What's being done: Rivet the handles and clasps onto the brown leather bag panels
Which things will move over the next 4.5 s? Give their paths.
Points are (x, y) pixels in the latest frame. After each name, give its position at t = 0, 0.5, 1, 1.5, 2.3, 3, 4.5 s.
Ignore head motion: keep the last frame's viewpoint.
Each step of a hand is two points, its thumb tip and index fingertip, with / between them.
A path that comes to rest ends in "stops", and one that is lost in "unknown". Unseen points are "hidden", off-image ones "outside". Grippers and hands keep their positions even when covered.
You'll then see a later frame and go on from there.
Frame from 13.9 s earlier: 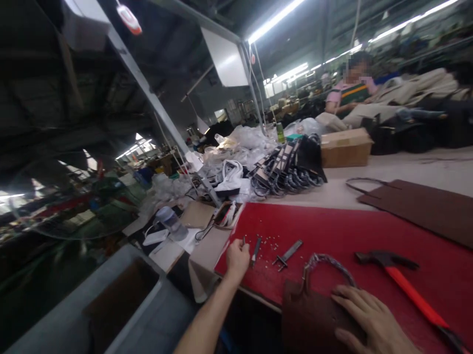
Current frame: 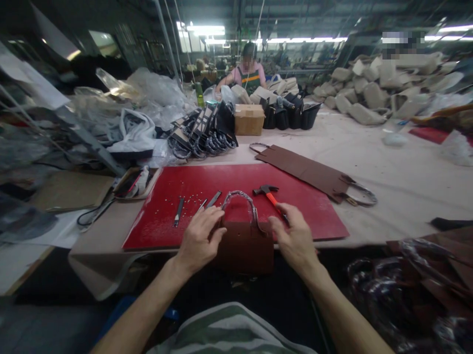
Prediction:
flat dark steel punch: (179, 210) (179, 210) (179, 210) (178, 211) (178, 211) (186, 207) (226, 227)
left hand: (219, 226)/(222, 212) (226, 237)/(229, 226) (223, 236)/(229, 226) (186, 202)/(188, 202) (187, 204)/(178, 205) (191, 206)/(185, 206) (234, 226)/(228, 223)
right hand: (266, 220)/(270, 209) (253, 223)/(252, 217) (250, 220)/(251, 211) stops

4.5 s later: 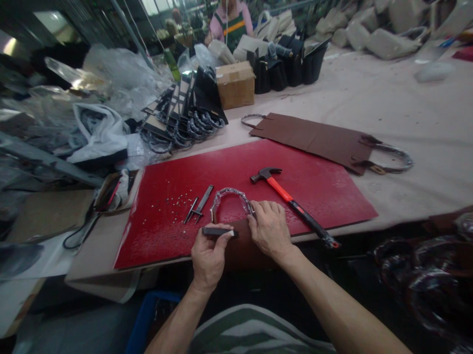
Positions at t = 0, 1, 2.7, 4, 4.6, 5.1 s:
claw hammer with red and black handle: (290, 201) (290, 201) (291, 249) (255, 204) stops
flat dark steel punch: (219, 232) (226, 233) (235, 230) (210, 231) (217, 236) (223, 235)
left hand: (228, 231)/(222, 227) (233, 233)/(234, 228) (238, 233)/(242, 230) (223, 228)/(220, 224) (227, 237)/(225, 231) (231, 235)/(232, 231)
right hand: (250, 216)/(251, 204) (250, 216)/(251, 205) (319, 260)/(322, 267) (252, 218)/(258, 212) stops

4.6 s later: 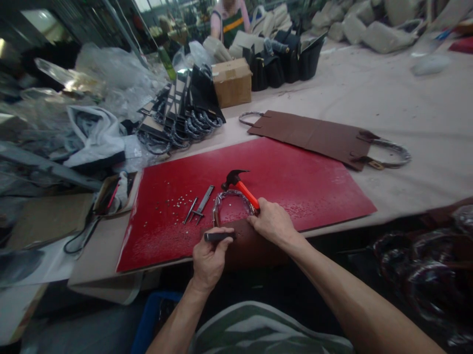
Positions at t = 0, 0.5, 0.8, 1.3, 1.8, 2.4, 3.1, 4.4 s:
claw hammer with red and black handle: (256, 205) (257, 205) (263, 201) hidden (282, 221) (270, 214) stops
flat dark steel punch: (219, 236) (225, 235) (227, 235) (229, 231) (228, 233) (218, 234) (181, 213) (179, 220)
left hand: (228, 237)/(226, 231) (233, 235)/(233, 231) (234, 234)/(236, 231) (234, 234)/(237, 232) (235, 234)/(236, 232) (226, 234)/(229, 231) (181, 219)/(180, 215) (213, 238)/(208, 228)
right hand: (252, 216)/(258, 210) (251, 216)/(258, 211) (264, 197)/(270, 213) (325, 258)/(319, 262) (289, 212)/(301, 230) (248, 222)/(244, 210) (251, 217)/(253, 197) (242, 202)/(250, 206)

